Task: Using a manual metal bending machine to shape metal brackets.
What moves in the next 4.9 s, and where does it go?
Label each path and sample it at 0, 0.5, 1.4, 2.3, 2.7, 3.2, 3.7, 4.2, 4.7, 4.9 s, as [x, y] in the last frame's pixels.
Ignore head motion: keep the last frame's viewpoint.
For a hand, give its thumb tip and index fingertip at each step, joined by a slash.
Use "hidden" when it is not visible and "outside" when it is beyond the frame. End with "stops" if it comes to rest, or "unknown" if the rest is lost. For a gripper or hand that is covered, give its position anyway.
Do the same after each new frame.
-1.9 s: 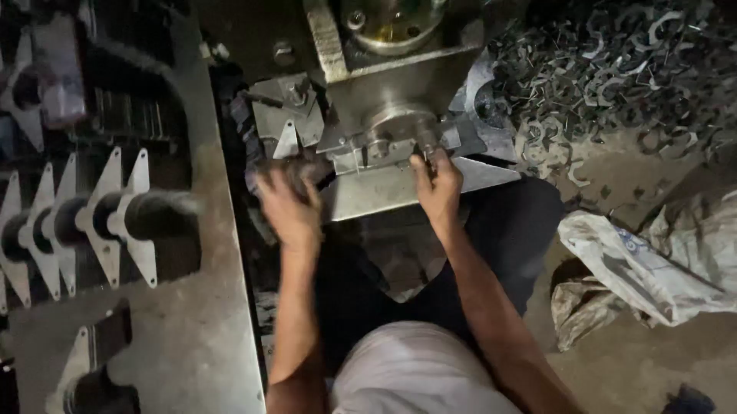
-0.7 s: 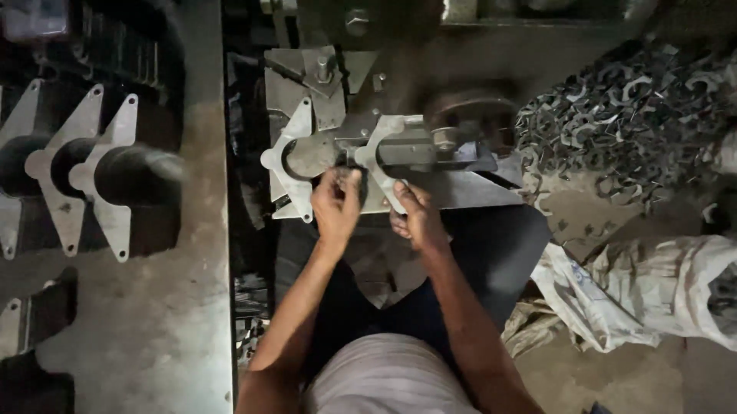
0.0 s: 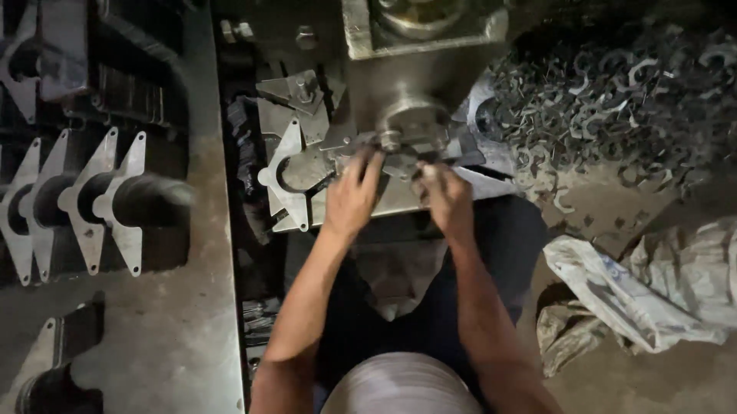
metal bracket: [397, 164] [385, 178] [394, 149] [403, 133] [412, 149] [419, 158] [404, 148] [569, 152] hidden hidden
metal bracket: [271, 177] [271, 177] [271, 177] [271, 177] [271, 177] [271, 177] [271, 177] [277, 177] [356, 200] [360, 176]
left hand: [383, 175]/[377, 150] [373, 182]/[372, 174] [382, 197]/[381, 193] [381, 187]/[357, 156] [379, 187]/[376, 178] [377, 179]/[377, 174] [368, 171]/[362, 162] [256, 173]/[259, 186] [355, 189]/[355, 207] [354, 181]/[355, 196]
right hand: [428, 169]/[420, 166] [403, 185]/[394, 181] [382, 178]/[384, 143] [434, 172]/[434, 148] [436, 166]/[441, 151] [446, 171]/[441, 160] [426, 162]/[440, 156] [557, 159]/[544, 161] [385, 226]/[372, 244] [392, 197]/[385, 219]

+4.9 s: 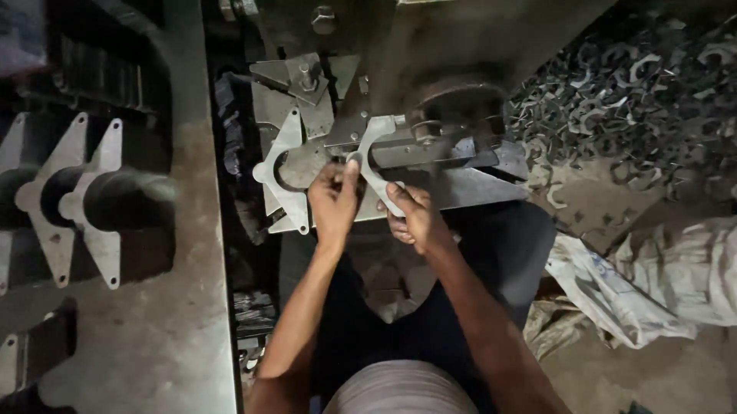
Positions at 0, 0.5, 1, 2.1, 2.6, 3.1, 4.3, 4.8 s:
metal bracket: [362, 161] [365, 156] [391, 153] [426, 133] [457, 136] [426, 132] [415, 155] hidden
metal bracket: [266, 173] [266, 173] [266, 173] [266, 173] [266, 173] [266, 173] [266, 173] [262, 155]
left hand: [353, 165]/[354, 181] [354, 186]/[351, 188] [352, 173]/[357, 144] [386, 191]/[389, 185] [404, 183]/[430, 165] [386, 177]/[359, 141] [352, 178]/[330, 157] [251, 157]/[238, 170]
right hand: [394, 184]/[385, 207] [397, 175]/[382, 198] [425, 156]/[413, 142] [406, 190]/[399, 165] [440, 160]/[455, 138] [429, 167]/[442, 142] [434, 157]/[461, 135] [576, 155]/[552, 139]

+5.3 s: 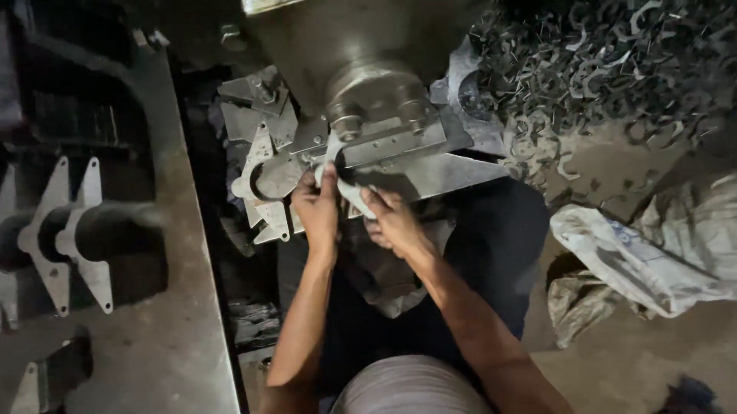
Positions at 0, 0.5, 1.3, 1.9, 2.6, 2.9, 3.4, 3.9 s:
metal bracket: [329, 175] [330, 170] [363, 188] [403, 142] [410, 138] [396, 129] [371, 133] [383, 149]
left hand: [327, 166]/[330, 180] [342, 199]/[337, 207] [324, 175]/[323, 174] [362, 199]/[364, 187] [368, 205]/[368, 194] [378, 163]/[385, 142] [343, 180]/[334, 173] [343, 175]/[339, 173]
right hand: [364, 190]/[357, 203] [369, 186]/[364, 209] [426, 186]/[403, 187] [380, 198]/[376, 190] [395, 163]/[422, 129] [404, 161]/[417, 134] [408, 159]/[408, 142] [403, 158]/[413, 154]

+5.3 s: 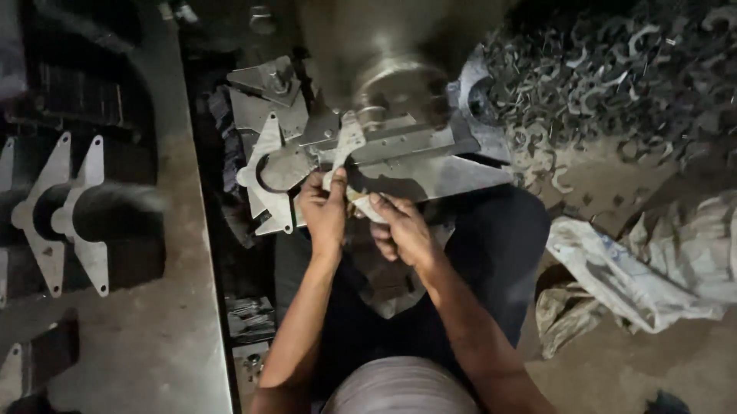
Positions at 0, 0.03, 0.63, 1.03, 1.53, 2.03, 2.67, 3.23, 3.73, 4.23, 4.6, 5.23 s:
metal bracket: [337, 176] [338, 175] [324, 171] [361, 188] [365, 179] [410, 139] [415, 140] [378, 131] [393, 130] [388, 143] [379, 154] hidden
metal bracket: [250, 176] [250, 176] [250, 176] [250, 176] [250, 176] [250, 176] [250, 176] [250, 176] [250, 176] [250, 176] [256, 171] [323, 191]
left hand: [338, 169]/[336, 184] [338, 168]/[338, 184] [335, 195]/[332, 201] [360, 206]/[344, 190] [341, 170]/[344, 167] [363, 195]/[367, 183] [367, 202]/[367, 189] [351, 162]/[341, 146] [347, 170]/[340, 167] [349, 169]/[342, 168] [242, 166]/[223, 164] [319, 187]/[316, 202]
right hand: [374, 193]/[360, 214] [373, 192]/[362, 212] [368, 181]/[359, 203] [416, 177]/[379, 190] [404, 206]/[390, 210] [386, 192]/[375, 182] [391, 172]/[409, 138] [405, 176]/[404, 153] [416, 158]/[418, 150] [412, 157]/[417, 147] [396, 157]/[411, 135] [410, 177]/[391, 201]

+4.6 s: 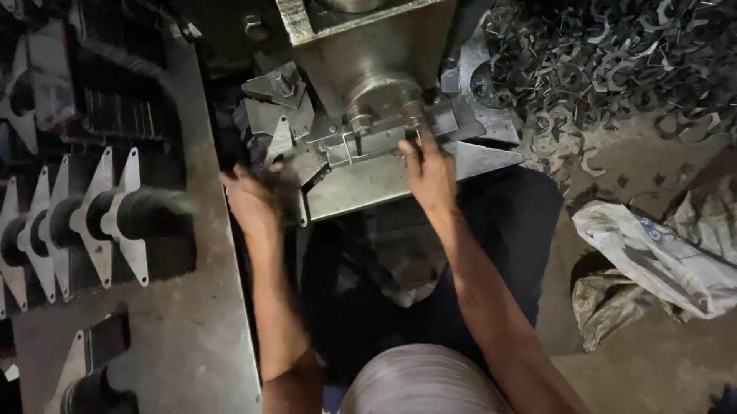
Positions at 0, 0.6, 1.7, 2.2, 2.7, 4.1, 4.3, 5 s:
metal bracket: [272, 167] [333, 180] [339, 155] [368, 168] [358, 166] [388, 118] [361, 122] [377, 134]
left hand: [259, 164]/[243, 163] [329, 177]/[328, 192] [346, 192]/[340, 198] [348, 182]/[345, 161] [344, 170]/[344, 164] [371, 158]/[376, 130] [341, 157]/[330, 136] [340, 166]/[336, 163]
right hand: [401, 145]/[414, 123] [416, 163]/[400, 189] [375, 171]/[370, 194] [405, 171]/[389, 180] [397, 199]/[389, 207] [397, 160]/[401, 138] [392, 159]/[399, 141] [409, 153]/[405, 151]

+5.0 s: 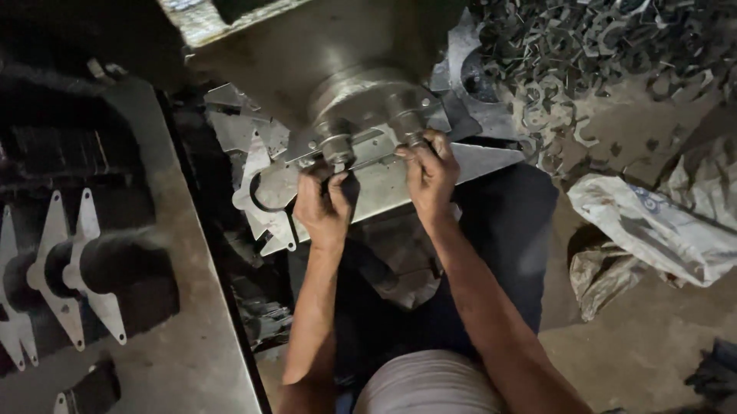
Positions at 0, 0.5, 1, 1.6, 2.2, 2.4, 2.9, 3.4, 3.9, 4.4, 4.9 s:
metal bracket: [371, 135] [370, 138] [406, 164] hidden hidden hidden hidden hidden hidden hidden hidden
metal bracket: [244, 200] [244, 200] [233, 181] [318, 195] [306, 180] [306, 182] [353, 178] [351, 182] [401, 129] [394, 144] [382, 136]
left hand: [334, 172]/[329, 170] [334, 173]/[322, 171] [223, 187]/[218, 202] [322, 190]/[326, 203] [315, 197]/[316, 206] [316, 201]/[315, 212] [342, 187]/[328, 169] [338, 174]/[341, 169] [359, 188]/[365, 178] [364, 190]/[363, 180] [377, 156]/[382, 133]
right hand: [406, 150]/[402, 148] [398, 142]/[406, 133] [434, 138]/[440, 124] [350, 211]/[346, 225] [351, 192]/[350, 211] [349, 189]/[349, 207] [405, 169]/[380, 178] [408, 194]/[388, 203] [386, 182]/[375, 174] [385, 164]/[390, 134] [402, 157]/[408, 136]

